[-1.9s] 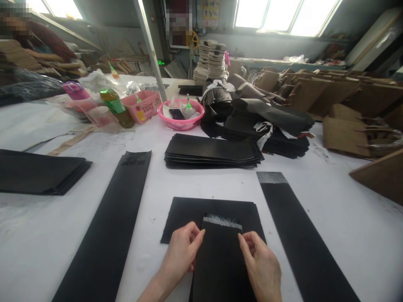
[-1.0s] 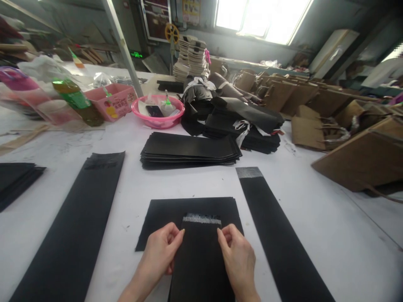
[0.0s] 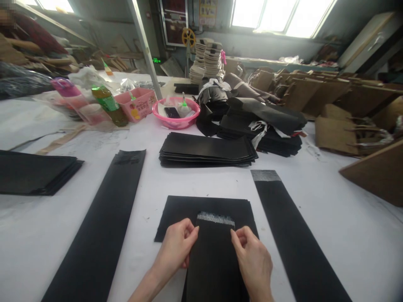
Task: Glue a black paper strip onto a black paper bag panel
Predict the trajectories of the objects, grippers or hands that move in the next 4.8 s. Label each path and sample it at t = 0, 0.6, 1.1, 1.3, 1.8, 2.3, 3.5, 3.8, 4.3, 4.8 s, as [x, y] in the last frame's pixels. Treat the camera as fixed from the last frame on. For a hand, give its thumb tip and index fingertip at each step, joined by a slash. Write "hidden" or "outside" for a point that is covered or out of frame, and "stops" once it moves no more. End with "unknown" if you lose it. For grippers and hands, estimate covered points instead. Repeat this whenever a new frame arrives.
black paper strip with glued end: [214, 260] [215, 260] [215, 261] [215, 262] [215, 264] [213, 267] [213, 270] stops
left hand: [198, 227]/[193, 239] [199, 226]/[192, 239] [198, 226]/[192, 239] [198, 225]/[193, 239] [198, 227]/[193, 240] [194, 228]/[193, 229] [209, 229]/[214, 227] [206, 224]/[210, 224] [208, 224]/[216, 219] [208, 225]/[216, 218]
right hand: [234, 231]/[236, 243] [235, 231]/[237, 242] [236, 233]/[237, 243] [235, 232]/[237, 242] [236, 233]/[239, 239] [235, 232]/[233, 235] [223, 224]/[222, 217] [222, 224]/[222, 218] [222, 226]/[221, 223] [221, 226]/[220, 224]

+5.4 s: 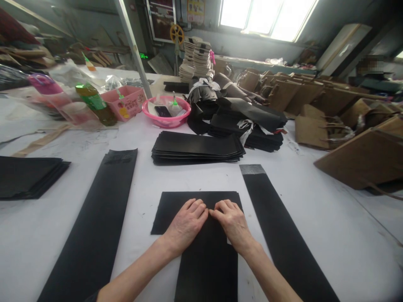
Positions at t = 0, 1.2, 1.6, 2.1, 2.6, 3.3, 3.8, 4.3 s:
left hand: [202, 215]/[209, 211] [202, 217]/[213, 209] [204, 217]/[214, 210] [207, 218]/[217, 211] [208, 217]/[220, 210] [209, 219]/[223, 212] [200, 213]/[211, 207] [195, 212]/[200, 210]
right hand: [214, 215]/[210, 214] [220, 215]/[219, 217] [223, 216]/[220, 213] [224, 215]/[221, 215] [225, 215]/[224, 216] [229, 217]/[227, 216] [229, 219]/[223, 215] [207, 215]/[201, 209]

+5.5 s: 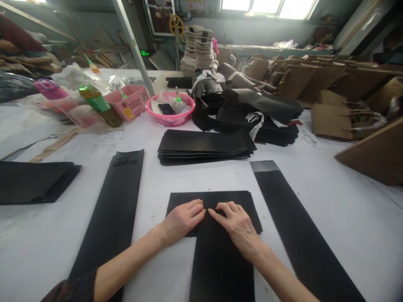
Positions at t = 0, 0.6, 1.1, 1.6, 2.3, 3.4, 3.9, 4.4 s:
black paper strip with glued end: [222, 253] [222, 255] [222, 253] [222, 255] [221, 264] outside outside outside
left hand: [201, 216]/[206, 213] [201, 216]/[208, 212] [197, 217]/[207, 210] [192, 217]/[205, 210] [191, 218]/[205, 211] [229, 262]/[229, 271] [240, 272]/[237, 283] [246, 288]/[252, 301]
right hand: [223, 218]/[210, 210] [221, 219]/[210, 210] [229, 218]/[219, 211] [240, 223]/[228, 215] [217, 214]/[219, 212] [255, 269]/[245, 273] [321, 281]/[312, 282] [272, 293]/[262, 298]

